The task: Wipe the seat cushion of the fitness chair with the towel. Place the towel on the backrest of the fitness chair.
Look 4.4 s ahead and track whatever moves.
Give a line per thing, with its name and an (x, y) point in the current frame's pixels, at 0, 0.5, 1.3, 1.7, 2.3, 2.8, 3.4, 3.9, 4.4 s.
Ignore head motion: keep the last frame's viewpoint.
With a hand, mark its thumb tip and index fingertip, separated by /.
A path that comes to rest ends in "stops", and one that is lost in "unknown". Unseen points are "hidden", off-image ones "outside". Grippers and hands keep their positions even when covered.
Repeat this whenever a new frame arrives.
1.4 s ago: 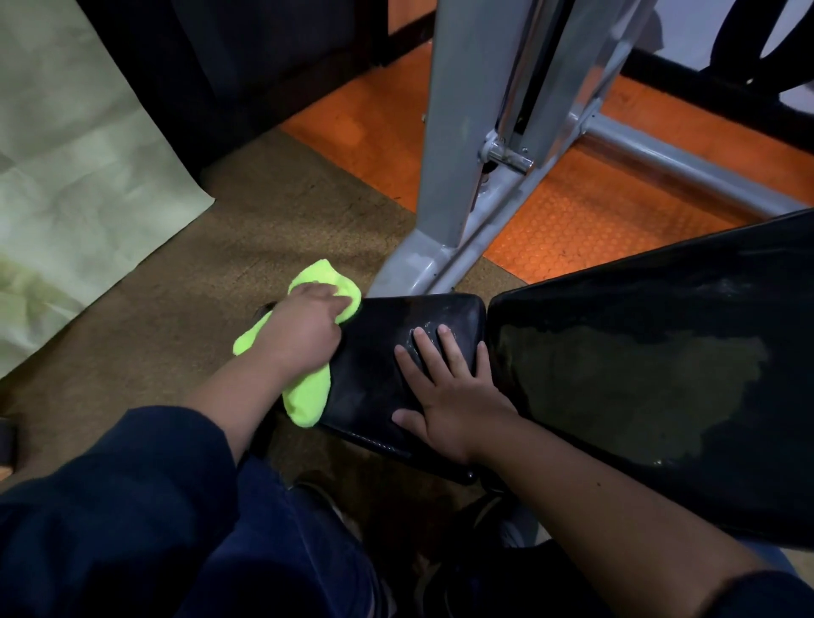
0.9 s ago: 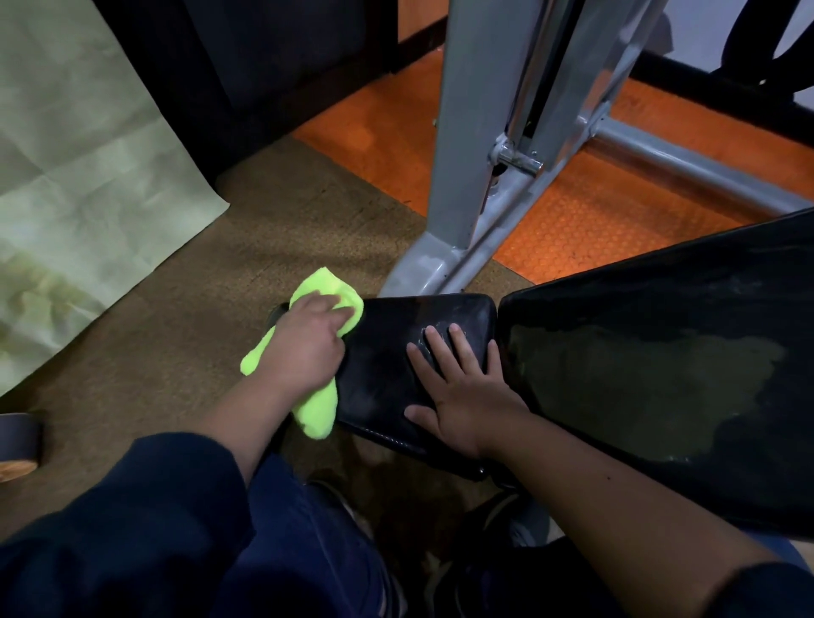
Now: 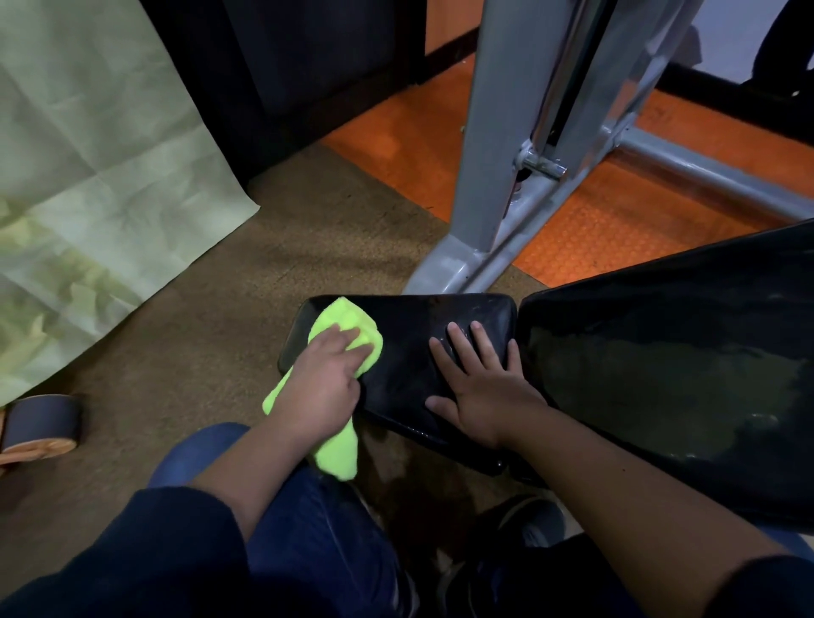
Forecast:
neon green towel: (331, 385) (323, 405) (299, 385) (304, 378) (310, 346) (315, 332) (306, 358) (467, 334) (598, 252)
left hand: (340, 380)/(365, 345) (329, 389)/(355, 356) (302, 372)/(322, 339) (312, 367)/(335, 333) (316, 331)/(342, 305) (320, 305)/(337, 280) (299, 327)/(317, 281) (459, 274)/(441, 259) (631, 143)/(642, 166)
right hand: (428, 395)/(434, 339) (428, 393)/(434, 337) (428, 394)/(435, 338) (427, 394)/(435, 337) (425, 392)/(434, 335) (426, 391)/(435, 335) (408, 349)/(410, 341) (486, 286)/(463, 259) (687, 187)/(561, 194)

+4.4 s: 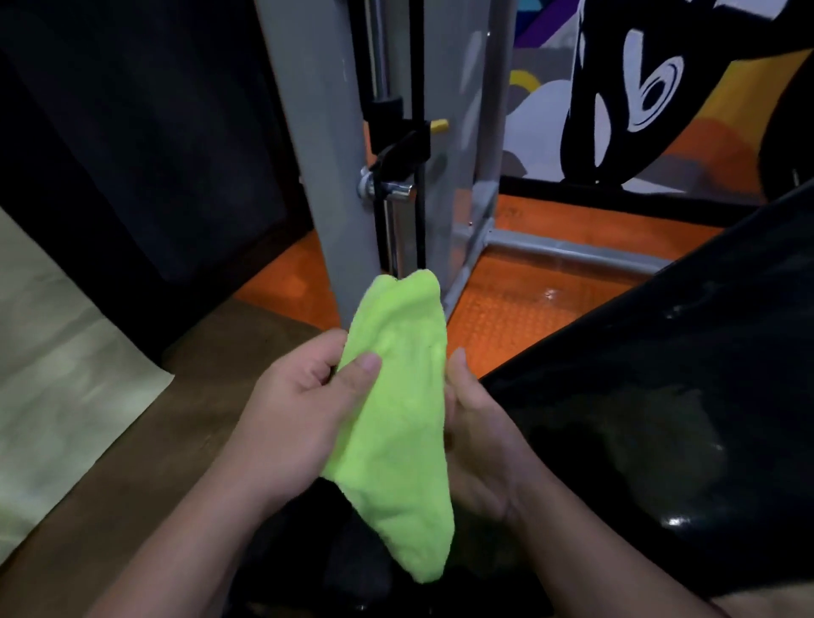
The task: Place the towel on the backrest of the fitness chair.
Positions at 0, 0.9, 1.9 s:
neon green towel: (397, 418) hidden outside
left hand: (376, 352)/(391, 363) outside outside

